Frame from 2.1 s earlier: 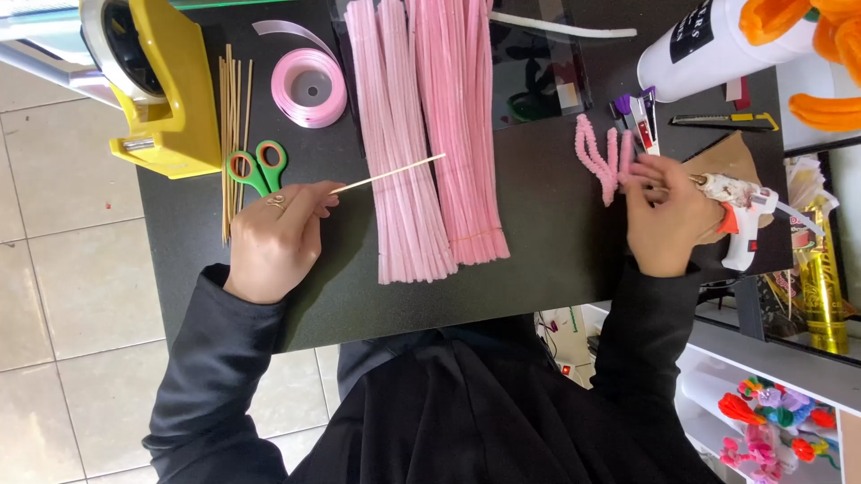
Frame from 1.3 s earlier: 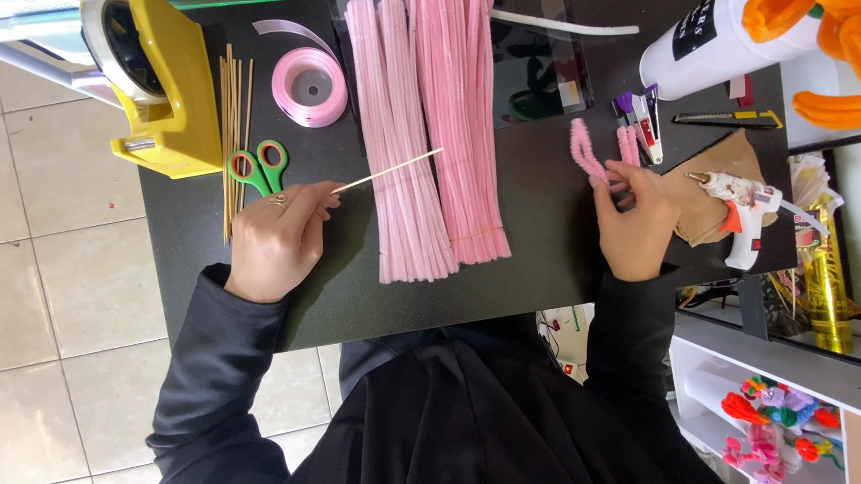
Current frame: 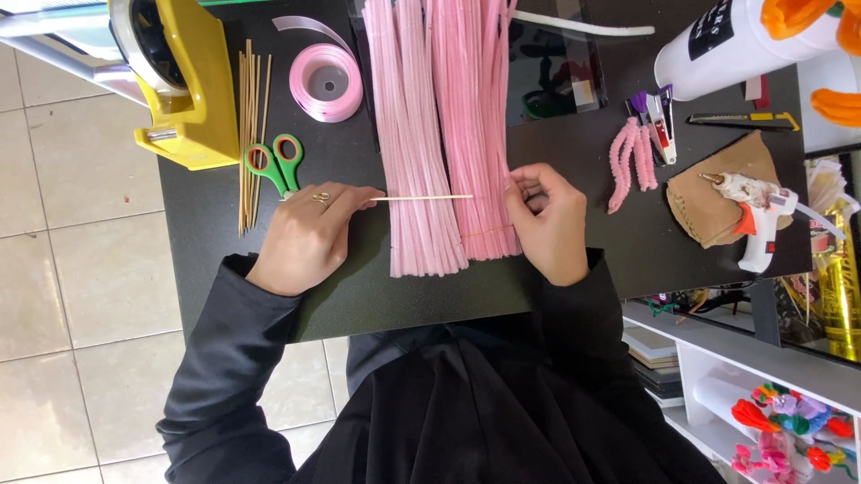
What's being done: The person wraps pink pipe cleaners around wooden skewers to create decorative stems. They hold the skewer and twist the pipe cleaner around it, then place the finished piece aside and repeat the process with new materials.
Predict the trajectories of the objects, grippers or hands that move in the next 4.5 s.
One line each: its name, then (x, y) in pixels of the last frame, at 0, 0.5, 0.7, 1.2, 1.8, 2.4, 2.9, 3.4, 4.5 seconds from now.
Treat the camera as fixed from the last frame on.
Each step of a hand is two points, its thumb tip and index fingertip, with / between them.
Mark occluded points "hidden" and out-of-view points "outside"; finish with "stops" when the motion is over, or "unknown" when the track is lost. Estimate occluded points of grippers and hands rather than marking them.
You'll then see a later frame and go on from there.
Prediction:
wooden skewer: (396, 199) (395, 199) (397, 201) (394, 188) (394, 193) (390, 211) (389, 213) (392, 219) (389, 172)
long pink pipe cleaner: (510, 114) (530, 104) (490, 83) (452, 172) (499, 177) (469, 130) (464, 129) (458, 133) (460, 182)
left hand: (346, 196)/(376, 197) (347, 199)/(375, 199) (348, 196)/(378, 197) (352, 197)/(375, 188) (357, 192)/(372, 194) (376, 212)/(386, 210) (381, 218)/(387, 219) (379, 222)/(379, 224) (357, 192)/(358, 181)
right hand: (514, 187)/(511, 177) (523, 176)/(516, 157) (545, 139)/(529, 124) (510, 132)/(507, 121) (443, 218)/(430, 224) (398, 196)/(408, 196) (397, 196)/(408, 198) (398, 196)/(409, 196) (386, 205)/(369, 202)

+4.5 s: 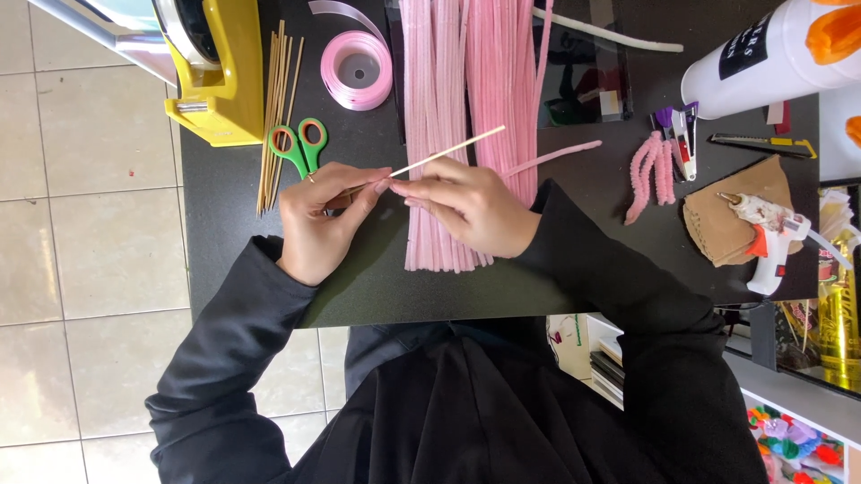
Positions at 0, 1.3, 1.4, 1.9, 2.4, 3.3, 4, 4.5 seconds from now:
wooden skewer: (420, 163) (411, 181) (411, 180) (409, 183) (413, 194) (415, 196) (419, 208) (416, 196)
long pink pipe cleaner: (490, 179) (518, 182) (517, 183) (509, 186) (531, 187) (540, 181) (539, 183) (538, 173)
left hand: (385, 180)/(388, 170) (396, 198)/(393, 179) (394, 195)/(394, 177) (385, 193)/(387, 181) (399, 199)/(399, 197) (402, 197)/(403, 189) (411, 210)/(404, 206) (397, 202)/(401, 195)
right hand: (413, 196)/(396, 191) (410, 183)/(406, 185) (415, 180)/(405, 185) (424, 181)/(408, 189) (432, 191)/(421, 193) (432, 195)/(428, 194) (437, 205)/(428, 214) (429, 206)/(423, 204)

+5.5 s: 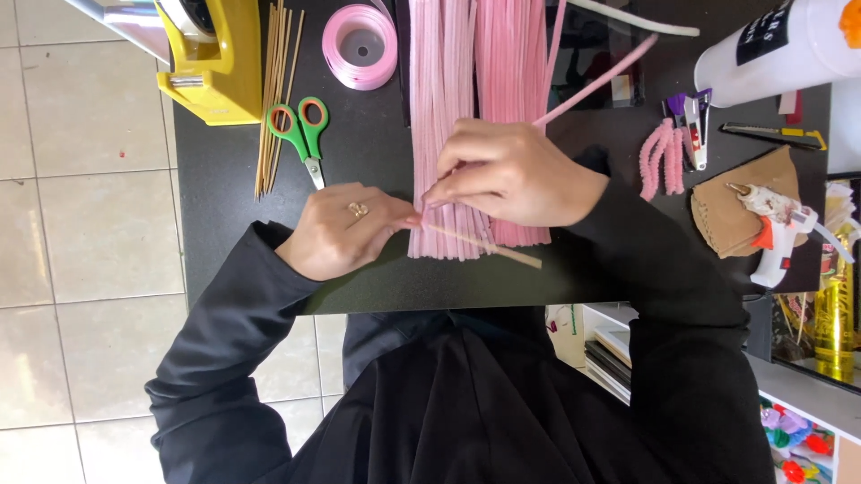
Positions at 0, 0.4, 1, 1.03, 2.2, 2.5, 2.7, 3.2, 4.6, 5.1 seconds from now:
wooden skewer: (441, 230) (428, 184) (424, 185) (424, 185) (425, 202) (427, 194) (432, 220) (430, 186) (440, 228) (432, 202)
long pink pipe cleaner: (531, 128) (500, 204) (540, 214) (534, 209) (506, 189) (503, 224) (511, 155) (477, 235) (517, 168) (508, 211)
left hand: (417, 209)/(421, 213) (391, 181)/(395, 181) (389, 178)/(399, 181) (391, 179)/(400, 184) (382, 180)/(396, 190) (376, 174)/(397, 182) (397, 197)/(411, 206) (394, 178)/(404, 182) (400, 205)/(417, 214) (386, 189)/(408, 194)
right hand: (439, 193)/(436, 199) (423, 210)/(416, 204) (456, 204)/(435, 208) (454, 201)/(437, 207) (460, 213)/(447, 212) (448, 235)/(435, 231) (474, 161)/(459, 164) (441, 237)/(426, 237) (470, 171)/(462, 176) (476, 219)/(464, 215)

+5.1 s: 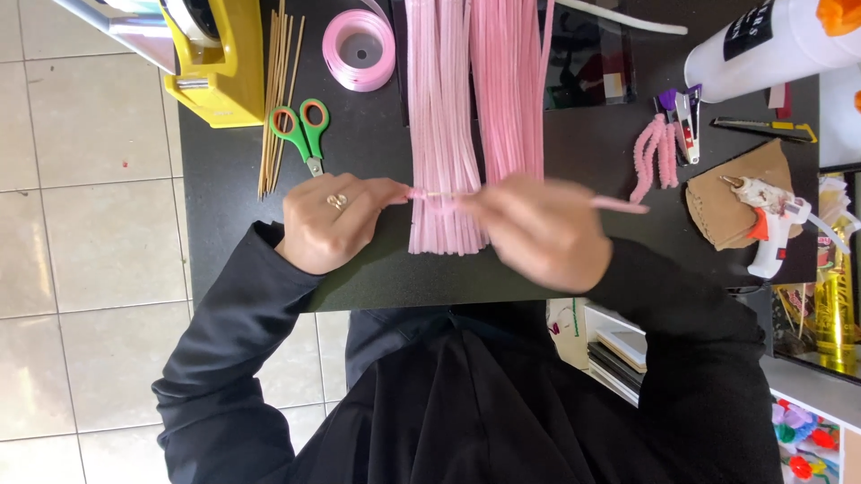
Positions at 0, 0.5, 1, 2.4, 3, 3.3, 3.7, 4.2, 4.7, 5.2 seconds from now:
wooden skewer: (430, 195) (443, 231) (429, 189) (435, 218) (435, 214) (424, 191) (439, 225) (434, 207) (430, 197) (423, 191)
long pink pipe cleaner: (504, 202) (474, 182) (443, 245) (478, 197) (475, 212) (446, 215) (468, 212) (456, 223) (448, 208) (443, 199)
left hand: (385, 183)/(407, 187) (409, 208)/(419, 220) (392, 177)/(401, 180) (394, 201)/(408, 207) (399, 198)/(407, 203) (383, 177)/(395, 185) (396, 195)/(408, 210) (390, 188)/(405, 196) (389, 178)/(399, 186) (379, 171)/(394, 179)
right hand: (474, 210)/(462, 207) (452, 182)/(451, 184) (443, 242)/(435, 247) (507, 196)/(481, 191) (494, 220)/(489, 211) (471, 232)/(458, 235) (504, 158)/(493, 161) (507, 227)/(485, 234) (485, 257)/(460, 250) (466, 244)/(453, 247)

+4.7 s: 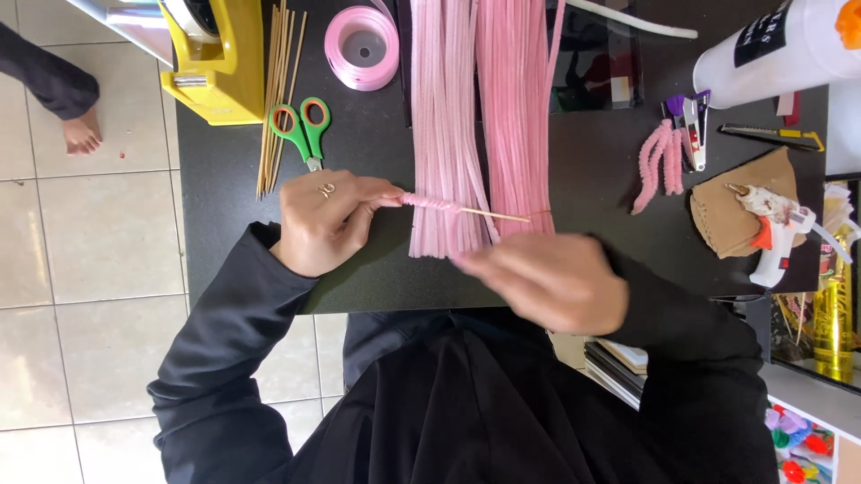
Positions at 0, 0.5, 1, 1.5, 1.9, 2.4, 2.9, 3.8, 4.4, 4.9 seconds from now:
left hand: (390, 183)/(401, 191) (380, 176)/(395, 184) (379, 183)/(394, 196) (384, 187)/(402, 203) (373, 177)/(399, 189) (381, 180)/(391, 189) (389, 188)/(407, 201) (400, 187)/(404, 199) (405, 194)/(408, 205) (416, 199)/(421, 202)
right hand: (488, 266)/(461, 258) (468, 251)/(455, 254) (489, 207)/(475, 210) (508, 173)/(500, 180) (506, 229)/(492, 235) (473, 244)/(456, 237) (512, 172)/(506, 177) (489, 199)/(498, 196) (478, 216)/(484, 214) (473, 210)/(475, 209)

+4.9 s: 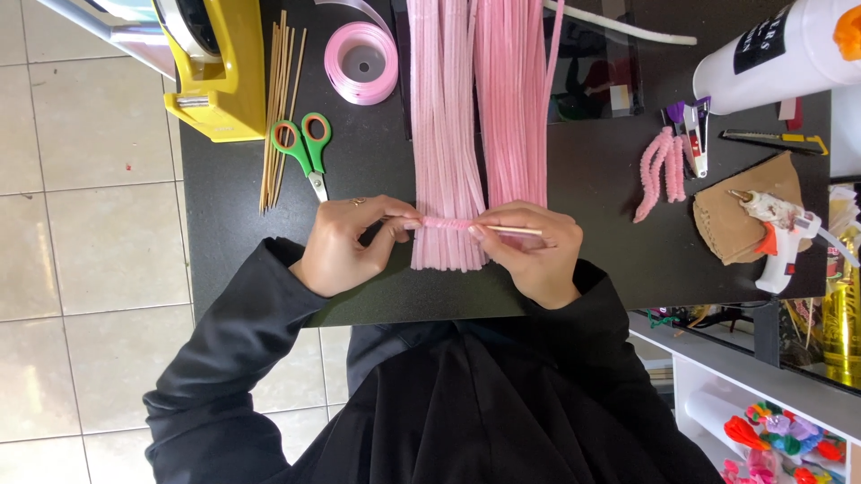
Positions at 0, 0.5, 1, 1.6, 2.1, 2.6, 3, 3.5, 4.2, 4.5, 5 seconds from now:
wooden skewer: (444, 223) (450, 230) (444, 232) (429, 211) (438, 248) (430, 223) (430, 242) (434, 233) (430, 236) (420, 221) (427, 234)
long pink pipe cleaner: (449, 225) (454, 230) (454, 232) (442, 211) (454, 248) (444, 222) (448, 243) (452, 235) (451, 238) (440, 224) (447, 237)
left hand: (415, 216)/(420, 219) (412, 222)/(426, 229) (422, 231)/(432, 228) (407, 218)/(416, 215) (418, 241)/(426, 245) (406, 221)/(413, 223) (405, 236)/(415, 243) (413, 227)/(418, 234) (397, 223)/(410, 236) (399, 212)/(405, 218) (408, 222)/(412, 231)
right hand: (472, 226)/(474, 226) (475, 231)/(480, 230) (468, 242)/(474, 231) (477, 230)/(467, 231) (485, 229)/(485, 227) (482, 253)/(462, 249) (487, 223)/(484, 230) (521, 214)/(500, 214) (507, 209)/(494, 210) (461, 262)/(462, 256) (484, 233)/(486, 235)

